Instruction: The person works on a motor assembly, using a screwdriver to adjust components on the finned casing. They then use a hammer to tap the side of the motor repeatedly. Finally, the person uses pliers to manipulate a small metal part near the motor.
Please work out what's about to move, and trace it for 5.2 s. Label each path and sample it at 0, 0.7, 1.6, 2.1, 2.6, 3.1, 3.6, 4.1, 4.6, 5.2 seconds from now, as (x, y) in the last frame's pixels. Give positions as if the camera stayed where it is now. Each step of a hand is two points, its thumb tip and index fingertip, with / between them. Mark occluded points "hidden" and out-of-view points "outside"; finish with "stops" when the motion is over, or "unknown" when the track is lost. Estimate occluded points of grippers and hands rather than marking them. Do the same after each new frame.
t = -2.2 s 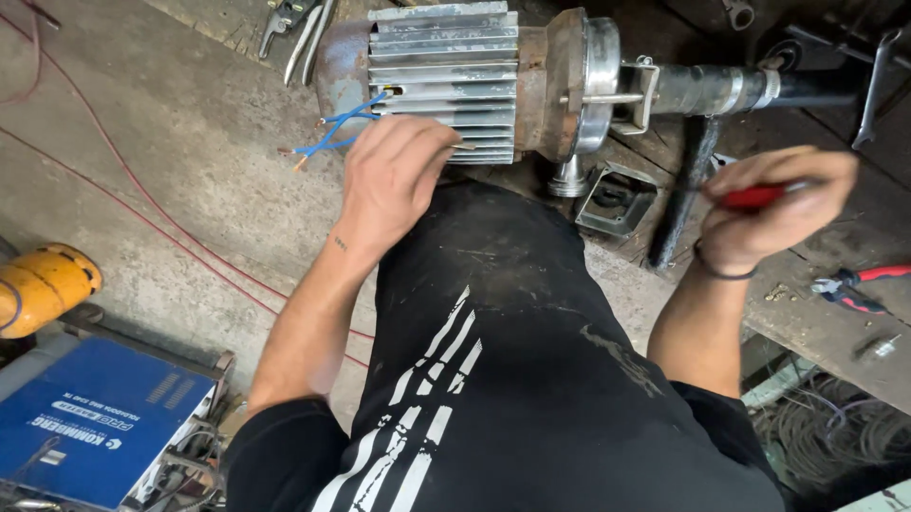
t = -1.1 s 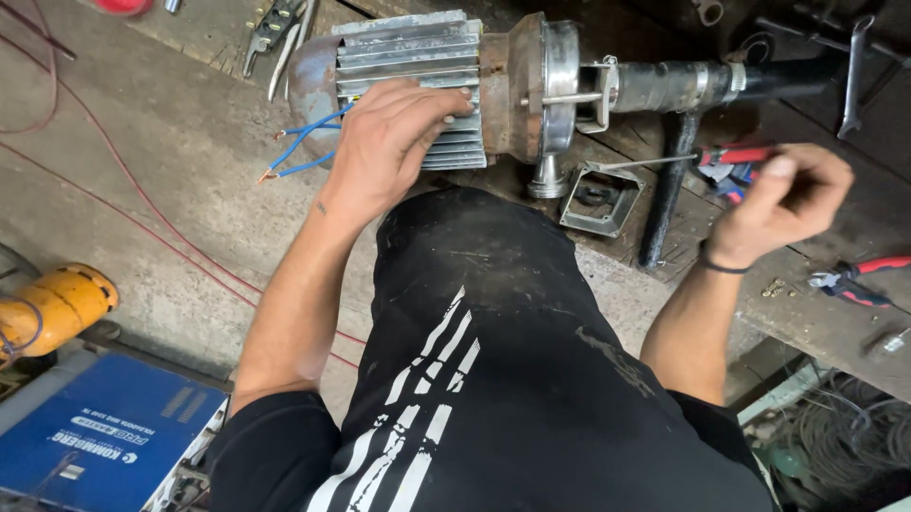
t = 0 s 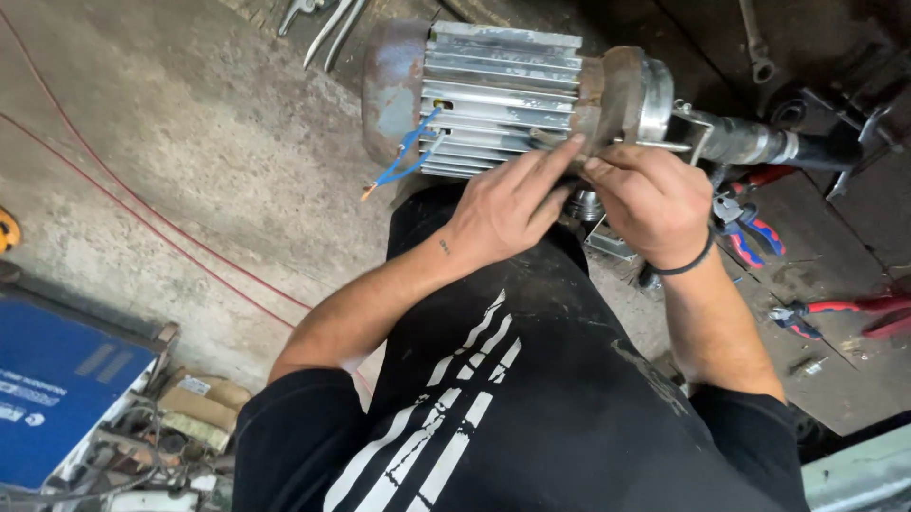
small metal chisel: (558, 144) (533, 153) (537, 144) (530, 132) (520, 132) (516, 131) (518, 130) (524, 134) (551, 142) (540, 149)
left hand: (566, 192)/(578, 143) (534, 175)/(541, 121) (537, 153)/(555, 134) (530, 170)/(547, 103) (539, 195)/(547, 107) (541, 195)/(540, 99) (541, 199)/(543, 100) (543, 207)/(550, 112) (536, 147)/(556, 128) (534, 147)/(551, 131)
right hand: (593, 164)/(589, 172) (555, 161)/(559, 165) (568, 154)/(574, 173) (567, 139)/(571, 156) (561, 143)/(560, 153) (556, 137)/(554, 144) (562, 135)/(562, 144) (565, 144)/(558, 141) (565, 150)/(558, 146) (562, 168)/(547, 152)

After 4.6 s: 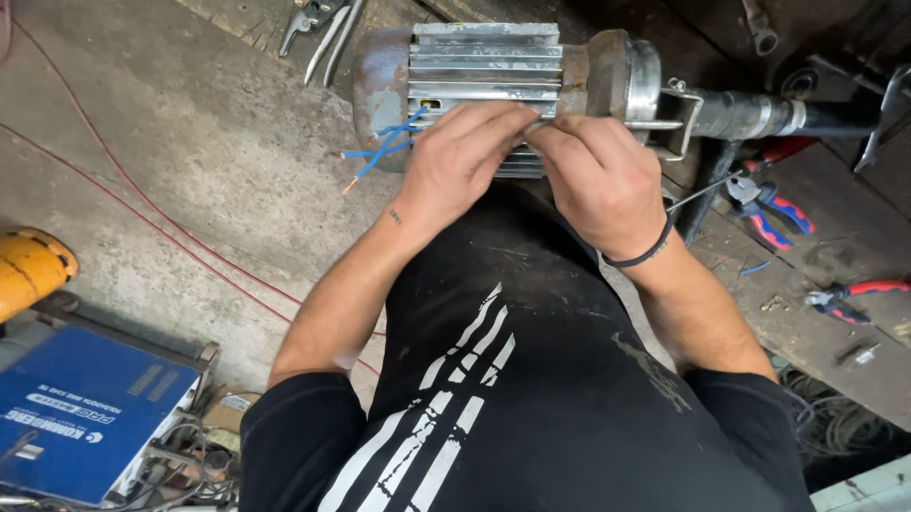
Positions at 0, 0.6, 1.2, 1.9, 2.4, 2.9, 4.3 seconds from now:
steel club hammer with black handle: (712, 182) (712, 182) (712, 182) (751, 193) (712, 201) (657, 213) (656, 221)
small metal chisel: (530, 128) (520, 136) (511, 143) (527, 136) (536, 133) (528, 138) (521, 136)
left hand: (517, 134)/(535, 113) (515, 135)/(530, 117) (542, 134)/(542, 129) (547, 140)/(542, 129) (540, 132)/(544, 121) (530, 136)/(533, 125) (514, 119)/(526, 130)
right hand: (544, 133)/(536, 131) (535, 149)/(522, 136) (730, 207)/(741, 199) (749, 257)/(775, 243) (837, 354)/(848, 330) (636, 264)/(620, 250) (632, 268)/(619, 276)

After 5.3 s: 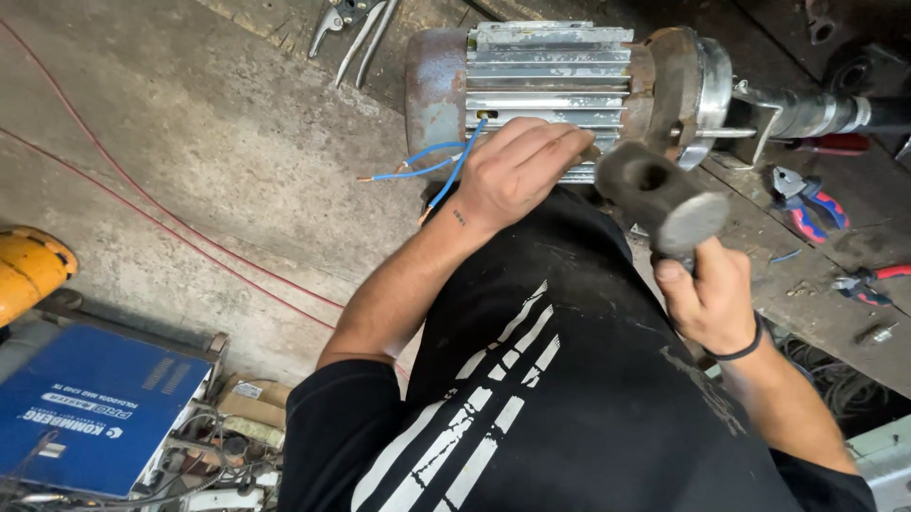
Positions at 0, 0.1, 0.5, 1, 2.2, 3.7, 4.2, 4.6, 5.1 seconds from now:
steel club hammer with black handle: (666, 220) (698, 229) (772, 253) (798, 268) (705, 216) (639, 225) (581, 290) (560, 280) (574, 277)
small metal chisel: (587, 149) (586, 152) (589, 155) (580, 160) (603, 181) (363, 56) (608, 128) (587, 145) (593, 143)
left hand: (574, 144)/(585, 137) (578, 142)/(585, 137) (581, 144)/(586, 140) (580, 153)/(578, 146) (622, 196)/(637, 179) (407, 97)/(401, 73) (605, 145)/(601, 125) (590, 151)/(590, 138) (598, 155)/(592, 140)
right hand: (674, 270)/(671, 268) (687, 276)/(673, 281) (716, 295)/(684, 303) (750, 317)/(724, 284) (689, 263)/(669, 258) (633, 273)/(635, 284) (559, 320)/(540, 311) (538, 312)/(528, 304) (550, 314)/(551, 312)

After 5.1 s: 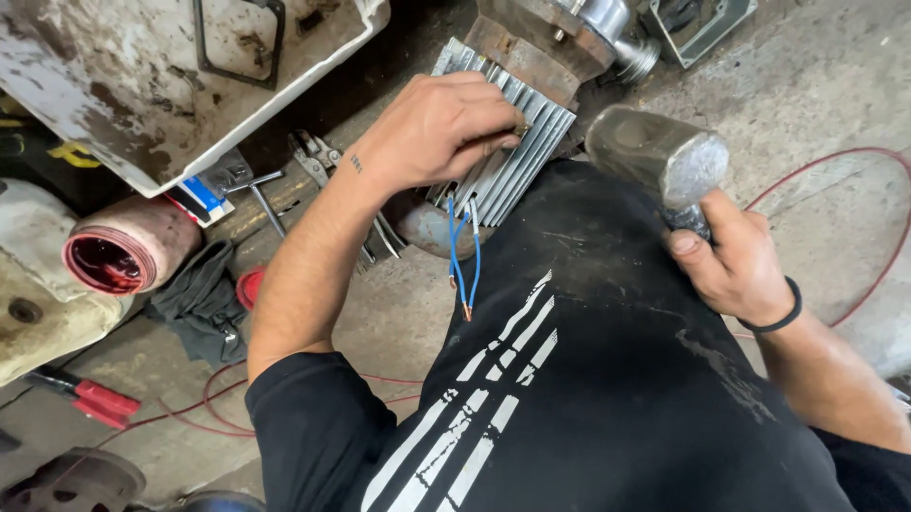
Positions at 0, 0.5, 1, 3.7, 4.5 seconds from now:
steel club hammer with black handle: (666, 179) (646, 175) (667, 201) (628, 171) (670, 151)
small metal chisel: (512, 132) (508, 144) (517, 161) (492, 163) (495, 157)
left hand: (521, 137)/(512, 127) (510, 147)/(511, 138) (490, 141)/(504, 153) (482, 145)/(501, 152) (498, 167)/(493, 147)
right hand: (679, 233)/(689, 222) (668, 235)/(676, 201) (683, 260)/(700, 245) (654, 231)/(671, 214) (669, 228)/(678, 202)

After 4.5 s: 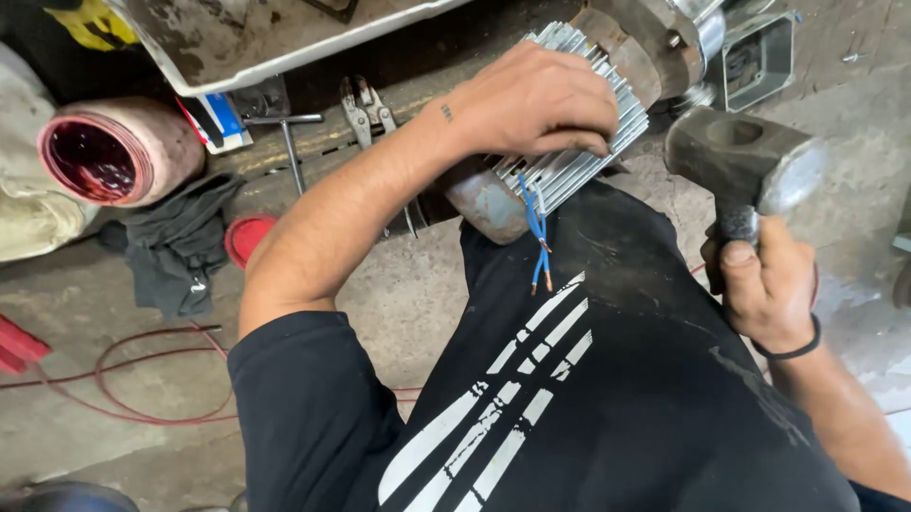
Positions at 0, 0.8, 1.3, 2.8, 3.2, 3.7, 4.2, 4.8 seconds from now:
steel club hammer with black handle: (740, 182) (747, 166) (730, 156) (783, 116) (751, 94) (742, 114) (745, 89) (760, 83)
small metal chisel: (605, 145) (615, 130) (605, 131) (621, 121) (622, 113) (629, 110) (612, 109) (644, 89)
finned electric motor with pump assembly: (587, 100) (587, 100) (587, 100) (588, 95) (580, 88) (591, 87) (596, 85) (614, 75)
left hand: (612, 153)/(599, 136) (628, 137)/(587, 125) (616, 143)/(585, 136) (624, 136)/(601, 119) (628, 129)/(591, 112) (644, 119)/(595, 109) (646, 104)/(610, 89) (668, 94)/(642, 75)
right hand: (736, 248)/(728, 233) (738, 238)/(715, 233) (734, 226)/(728, 196) (796, 182)/(787, 182) (766, 163)/(748, 160) (756, 178)/(730, 178) (764, 146)/(728, 153) (777, 150)/(755, 153)

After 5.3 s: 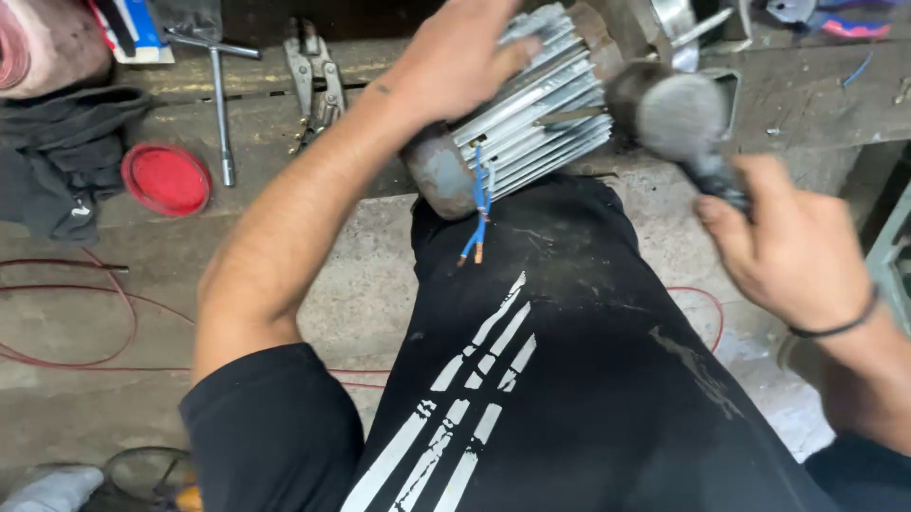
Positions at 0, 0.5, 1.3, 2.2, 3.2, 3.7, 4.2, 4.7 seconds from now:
steel club hammer with black handle: (683, 135) (672, 152) (645, 184) (655, 173) (656, 170) (641, 171) (635, 173) (624, 173)
small metal chisel: (572, 115) (572, 115) (572, 115) (540, 133) (575, 129) (582, 130) (509, 128) (528, 156)
left hand: (534, 40)/outside (534, 44)/outside (542, 50)/outside (557, 139)/(561, 133) (594, 126)/(579, 130) (592, 134)/(603, 121) (513, 143)/(514, 131) (536, 153)/(555, 142)
right hand: (708, 200)/(731, 163) (689, 222)/(718, 191) (666, 208)/(675, 178) (656, 219)/(644, 212) (651, 217)/(648, 220) (640, 225)/(638, 217) (633, 224)/(632, 213) (627, 224)/(626, 213)

